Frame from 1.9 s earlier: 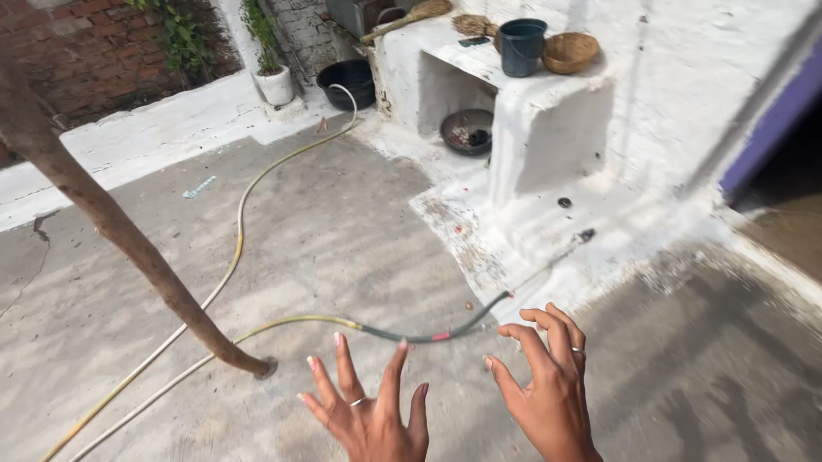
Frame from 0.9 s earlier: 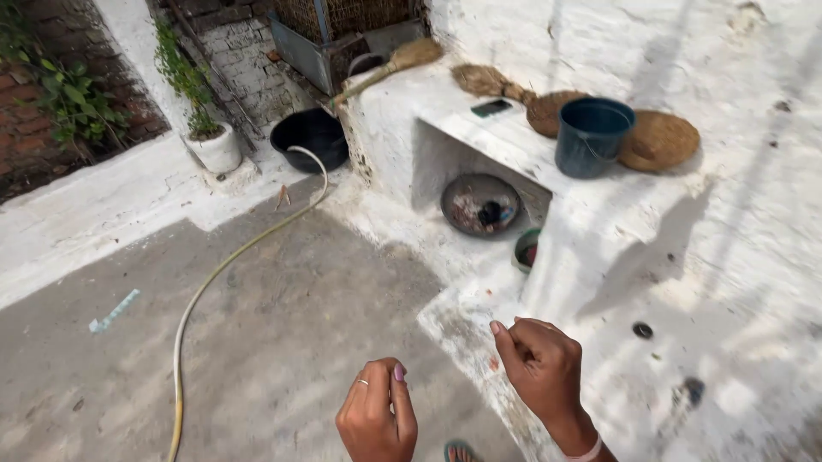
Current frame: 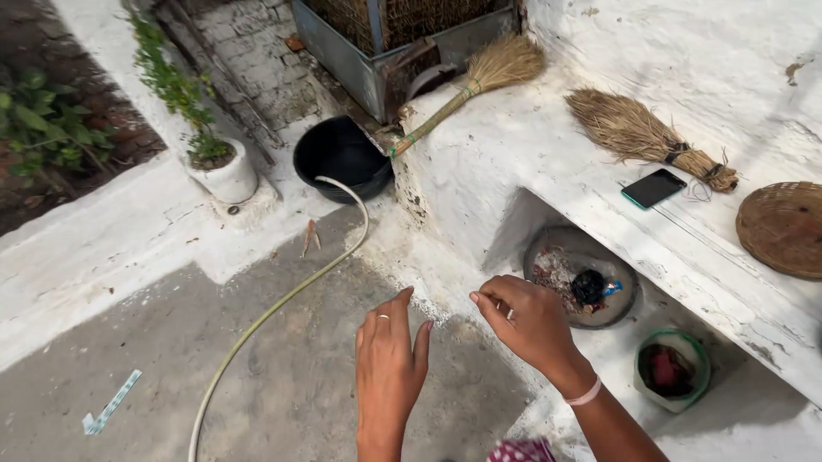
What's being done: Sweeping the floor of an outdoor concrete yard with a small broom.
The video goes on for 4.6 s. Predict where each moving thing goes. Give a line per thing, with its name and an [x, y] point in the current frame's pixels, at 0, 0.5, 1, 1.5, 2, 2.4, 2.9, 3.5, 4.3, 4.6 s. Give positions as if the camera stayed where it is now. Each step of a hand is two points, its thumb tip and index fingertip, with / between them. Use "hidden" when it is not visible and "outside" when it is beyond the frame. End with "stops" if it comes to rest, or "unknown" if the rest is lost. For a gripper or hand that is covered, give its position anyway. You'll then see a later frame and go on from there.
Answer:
straw broom with long green-banded handle: [467, 90] [467, 90] [467, 90] [478, 89] [481, 176] [551, 266] outside outside hidden hidden
left hand: [426, 324]/[406, 292] [367, 204]/[363, 192] [370, 165]/[370, 163] [401, 159]/[402, 163] [464, 184]/[465, 200] [518, 298]/[515, 297] outside outside outside unknown
right hand: [477, 297]/[484, 298] [388, 168]/[393, 170] [404, 165]/[405, 174] [413, 136]/[415, 148] [406, 298]/[414, 301] [432, 367]/[440, 382] outside outside unknown

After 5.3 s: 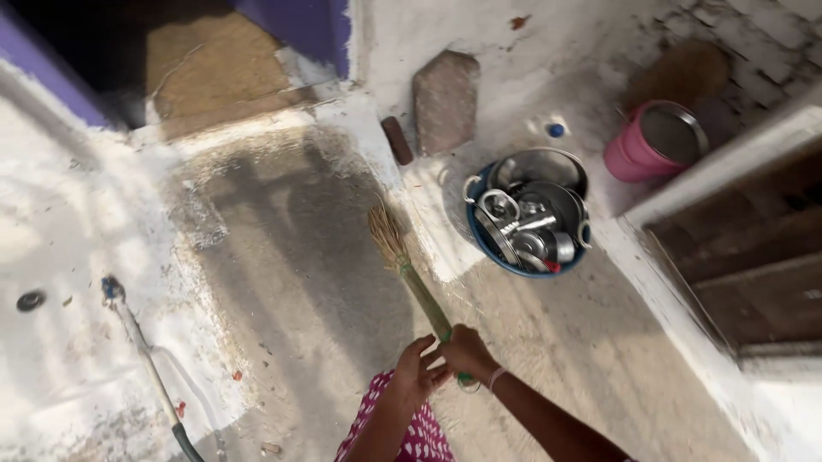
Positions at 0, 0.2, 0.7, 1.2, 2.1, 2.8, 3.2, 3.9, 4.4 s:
straw broom with long green-banded handle: [406, 268] [403, 220] [372, 103] [380, 189] [371, 177] [282, 202] [281, 335] [162, 244] [187, 334]
left hand: [429, 339]/[435, 340] [431, 279]/[438, 281] [406, 181]/[391, 174] [380, 210]/[378, 214] [512, 122]/[510, 117] [283, 275]/[281, 273] [206, 349]/[199, 356] [109, 348]/[106, 359] [88, 291]/[83, 302]
right hand: [440, 345]/[453, 347] [452, 282]/[461, 283] [433, 151]/[427, 136] [438, 220]/[421, 202] [441, 190]/[425, 177] [354, 212]/[339, 200] [362, 274]/[342, 269] [226, 232]/[217, 228] [233, 265]/[225, 269]

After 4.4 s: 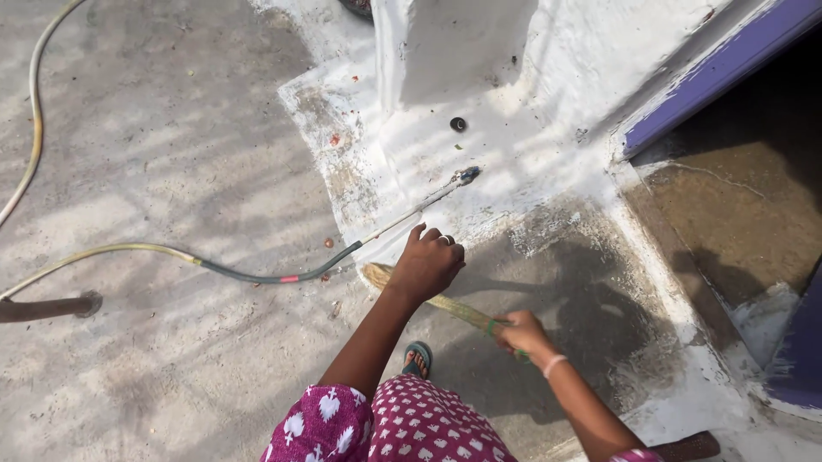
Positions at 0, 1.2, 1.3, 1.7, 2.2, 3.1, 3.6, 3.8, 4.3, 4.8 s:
straw broom with long green-banded handle: [430, 298] [555, 165] [560, 159] [525, 169] [509, 116] [505, 11] [398, 69] [430, 52] [435, 69] [446, 115]
left hand: [462, 265]/[452, 261] [561, 179]/[554, 180] [559, 185]/[551, 185] [552, 162]/[544, 163] [494, 145]/[489, 143] [473, 59]/[469, 59] [457, 62]/[452, 62] [461, 65]/[455, 65] [465, 79]/[458, 79] [453, 117]/[443, 118]
right hand: [495, 337]/[492, 322] [645, 242]/[640, 219] [606, 236]/[611, 212] [639, 183]/[622, 171] [532, 138]/[537, 128] [537, 27]/[535, 23] [498, 70]/[480, 62] [505, 75]/[494, 65] [544, 50]/[532, 52] [489, 114]/[492, 117]

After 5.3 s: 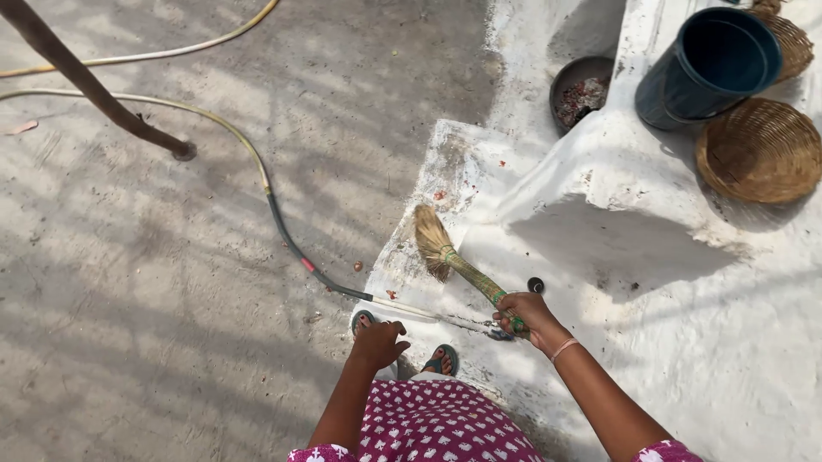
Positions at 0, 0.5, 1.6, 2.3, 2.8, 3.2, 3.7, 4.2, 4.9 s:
straw broom with long green-banded handle: [451, 257] [393, 262] [340, 178] [384, 168] [416, 119] [410, 131] [422, 89] [422, 94] [464, 50]
left hand: [408, 346]/[402, 334] [284, 220]/[298, 225] [275, 192]/[289, 198] [305, 145]/[315, 148] [341, 103]/[349, 108] [356, 97]/[362, 102] [386, 77]/[392, 82] [367, 27]/[373, 34] outside/[404, 1]
right hand: [502, 304]/[498, 306] [390, 278]/[393, 279] [394, 208]/[394, 209] [402, 183]/[406, 182] [455, 151]/[456, 152] [425, 150]/[427, 149] [473, 124]/[472, 121] [435, 116]/[434, 118] [493, 84]/[494, 83]

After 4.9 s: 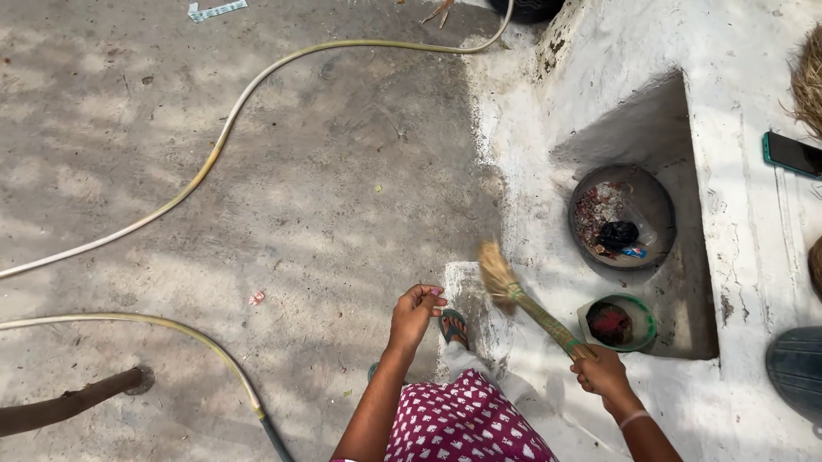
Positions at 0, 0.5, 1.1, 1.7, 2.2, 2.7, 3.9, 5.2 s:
straw broom with long green-banded handle: [515, 293] [486, 278] [570, 238] [460, 211] [557, 150] [426, 150] [441, 57] [467, 13]
left hand: [435, 289]/[443, 290] [485, 275]/[489, 276] [503, 242]/[506, 244] [487, 218]/[490, 221] [497, 156]/[500, 160] [453, 113]/[457, 116] outside outside
right hand: [578, 365]/[572, 352] [530, 322]/[527, 320] [613, 289]/[612, 286] [541, 243]/[532, 239] [595, 193]/[589, 189] [490, 160]/[484, 158] [517, 47]/[508, 57] [548, 13]/[540, 21]

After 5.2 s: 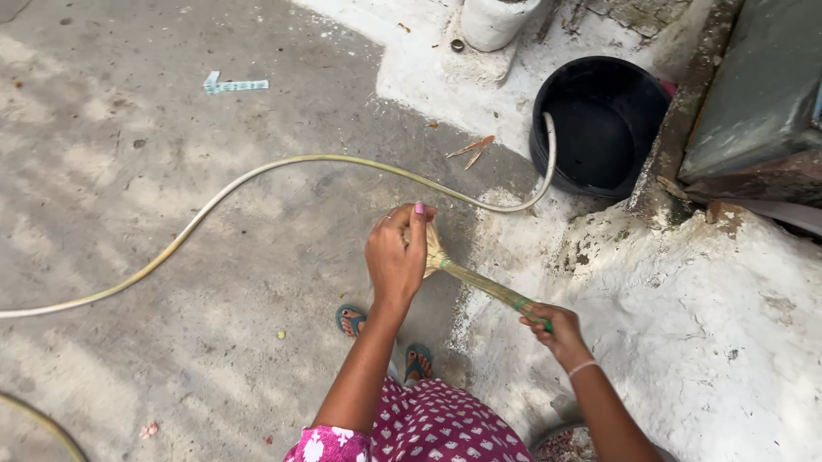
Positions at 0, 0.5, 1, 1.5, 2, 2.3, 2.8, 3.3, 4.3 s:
straw broom with long green-banded handle: [443, 262] [524, 240] [445, 208] [583, 219] [582, 225] [544, 210] [493, 147] [469, 159] [514, 143]
left hand: [421, 210]/[431, 213] [390, 144]/[397, 150] [400, 121]/[404, 127] [480, 114]/[480, 120] [547, 89]/[542, 94] [566, 88]/[561, 93] [538, 63]/[538, 66] [478, 13]/[478, 16] [502, 8]/[505, 11]
right hand: [536, 312]/[528, 308] [539, 269]/[539, 270] [525, 260]/[522, 257] [610, 245]/[609, 245] [612, 283]/[605, 278] [538, 236]/[535, 241] [556, 191]/[533, 194] [480, 194]/[489, 197] [516, 166]/[516, 166]

